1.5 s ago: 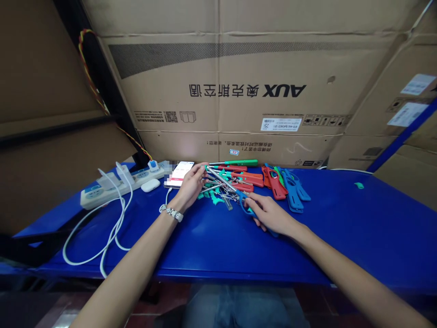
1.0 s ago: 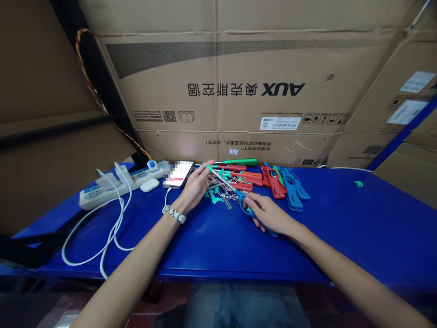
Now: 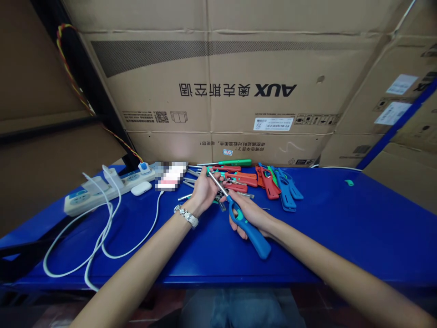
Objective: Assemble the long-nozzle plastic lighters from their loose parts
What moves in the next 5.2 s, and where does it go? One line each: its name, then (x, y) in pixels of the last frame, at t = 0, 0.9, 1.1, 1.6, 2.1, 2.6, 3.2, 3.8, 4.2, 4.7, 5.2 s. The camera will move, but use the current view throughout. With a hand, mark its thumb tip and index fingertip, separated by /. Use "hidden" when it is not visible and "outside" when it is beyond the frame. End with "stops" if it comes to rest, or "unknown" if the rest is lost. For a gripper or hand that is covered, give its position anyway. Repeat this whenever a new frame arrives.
blue long-nozzle lighter: (242, 220) (247, 220) (249, 221) (251, 224) (232, 199) (227, 193) (230, 195) (221, 215) (221, 217) (215, 220) (215, 220)
small green nozzle collar: (208, 170) (235, 189) (237, 191) (241, 197) (221, 177) (218, 181) (216, 178) (207, 196) (200, 208) (192, 224) (192, 224)
screwdriver with purple-red handle: hidden hidden hidden hidden hidden hidden hidden hidden (243, 198) (235, 193) (226, 177)
left hand: (208, 163)/(212, 171) (237, 181)/(241, 187) (241, 185)/(245, 191) (245, 195)/(248, 199) (221, 167)/(231, 175) (224, 171)/(228, 188) (221, 173)/(222, 190) (221, 221)/(224, 209) (227, 226)/(225, 213) (215, 193)/(213, 194) (211, 186)/(210, 190)
right hand: (227, 192)/(221, 202) (238, 183)/(224, 195) (244, 178)/(224, 189) (246, 178)/(225, 198) (229, 200)/(225, 200) (225, 202)/(222, 202) (239, 194)/(233, 203) (236, 211)/(235, 206) (242, 206)/(241, 202) (238, 200)/(241, 198) (222, 182)/(222, 180)

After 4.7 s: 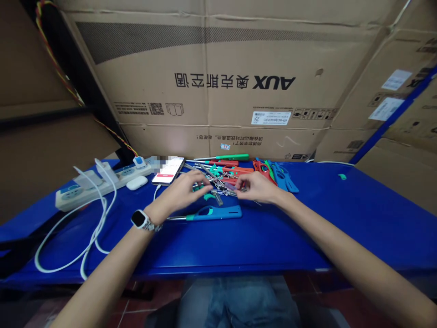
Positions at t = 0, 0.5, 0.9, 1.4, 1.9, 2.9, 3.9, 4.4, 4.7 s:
screwdriver with purple-red handle: (232, 187) (223, 171) (221, 174) (242, 175) (245, 175) (250, 176) (240, 179) stops
left hand: (213, 187)/(210, 187) (208, 179)/(207, 183) (209, 182)/(208, 186) (223, 194)/(220, 188) (221, 192)/(220, 195) (232, 214)/(231, 204) (227, 213)/(227, 205) stops
right hand: (235, 193)/(238, 192) (220, 175)/(219, 173) (218, 178)/(217, 177) (238, 178)/(238, 177) (240, 179)/(239, 176) (243, 176)/(245, 178) (233, 183)/(233, 183) (231, 184)/(232, 185) (229, 185)/(233, 186)

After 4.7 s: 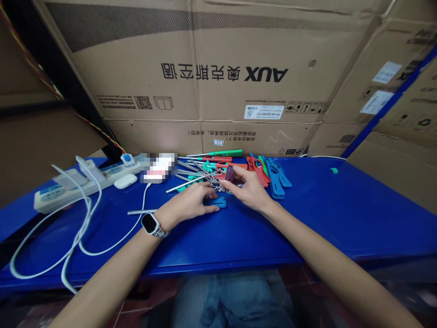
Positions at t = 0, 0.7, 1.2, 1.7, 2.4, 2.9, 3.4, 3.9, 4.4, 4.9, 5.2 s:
left hand: (220, 208)/(219, 201) (231, 169)/(231, 170) (233, 166)/(229, 168) (233, 165)/(227, 164) (236, 167)/(227, 170) (234, 168)/(228, 166) (231, 166)/(231, 163) (228, 169)/(235, 169) (236, 170)/(226, 169) (229, 170)/(234, 167) (237, 170)/(232, 170)
right hand: (220, 181)/(225, 182) (221, 180)/(222, 175) (218, 181)/(224, 182) (219, 179)/(227, 182) (218, 178)/(233, 183) (219, 178)/(227, 182) (221, 177)/(229, 181) (224, 178)/(221, 183) (219, 178)/(235, 180) (222, 180)/(222, 185) (218, 180)/(225, 182)

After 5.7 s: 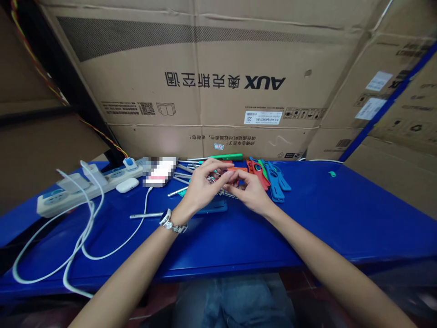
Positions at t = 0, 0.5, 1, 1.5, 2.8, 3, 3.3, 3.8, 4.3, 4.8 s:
blue long-nozzle lighter: (203, 209) (203, 209) (206, 207) (211, 209) (217, 160) (218, 161) (223, 161) stops
screwdriver with purple-red handle: (231, 179) (230, 180) (231, 174) (242, 203) stops
red lighter shell half: hidden hidden hidden (254, 172) hidden hidden hidden (257, 171) (259, 171) (232, 181)
left hand: (232, 173)/(234, 167) (231, 177)/(239, 172) (213, 213)/(209, 202) (219, 214)/(220, 207) (205, 164)/(214, 164) (206, 165)/(214, 164) (213, 163)/(218, 162) (250, 172)/(246, 175) (250, 170)/(249, 176) (225, 174)/(218, 176)
right hand: (222, 187)/(229, 187) (223, 189)/(223, 192) (223, 177)/(234, 182) (234, 188)/(247, 200) (232, 165)/(229, 160) (231, 165)/(230, 160) (243, 164)/(240, 161) (254, 182)/(263, 178) (256, 178)/(262, 182) (238, 183)/(236, 193)

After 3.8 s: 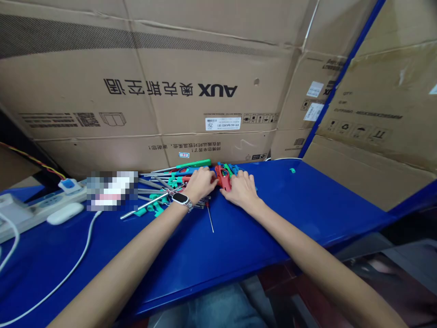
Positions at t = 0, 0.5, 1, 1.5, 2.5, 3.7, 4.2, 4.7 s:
red lighter shell half: (223, 178) (223, 178) (188, 195) (164, 235) (169, 233) (169, 233) (172, 233) (174, 230)
metal nozzle tube with wired lighter mechanism: hidden hidden hidden hidden (169, 191) (166, 209) (170, 224) (173, 222)
left hand: (217, 180)/(214, 183) (217, 177)/(216, 183) (184, 187)/(180, 190) (168, 241)/(168, 232) (165, 188)/(169, 188) (168, 218)/(176, 212) (169, 237)/(176, 237) (170, 234)/(175, 237)
right hand: (222, 189)/(232, 183) (223, 185)/(230, 188) (199, 195)/(199, 205) (185, 220)/(186, 225) (190, 189)/(190, 186) (169, 215)/(180, 216) (179, 223)/(180, 225) (181, 222)/(179, 221)

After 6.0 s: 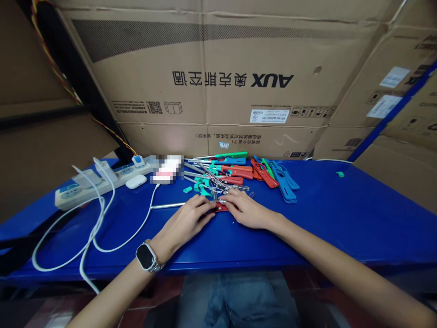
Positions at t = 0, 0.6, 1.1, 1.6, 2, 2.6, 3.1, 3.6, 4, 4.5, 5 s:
left hand: (215, 214)/(218, 209) (216, 211)/(211, 214) (213, 212)/(211, 213) (214, 202)/(216, 194) (216, 203)/(218, 205) (216, 207)/(218, 210) (208, 205)/(211, 207) (209, 207)/(213, 208) (211, 207)/(214, 209) (207, 206)/(208, 211) (208, 206)/(208, 209)
right hand: (225, 203)/(216, 202) (225, 206)/(217, 204) (226, 204)/(223, 203) (226, 198)/(222, 196) (225, 204)/(226, 202) (226, 208)/(224, 208) (226, 208)/(225, 209) (227, 208)/(227, 210) (219, 205)/(216, 207) stops

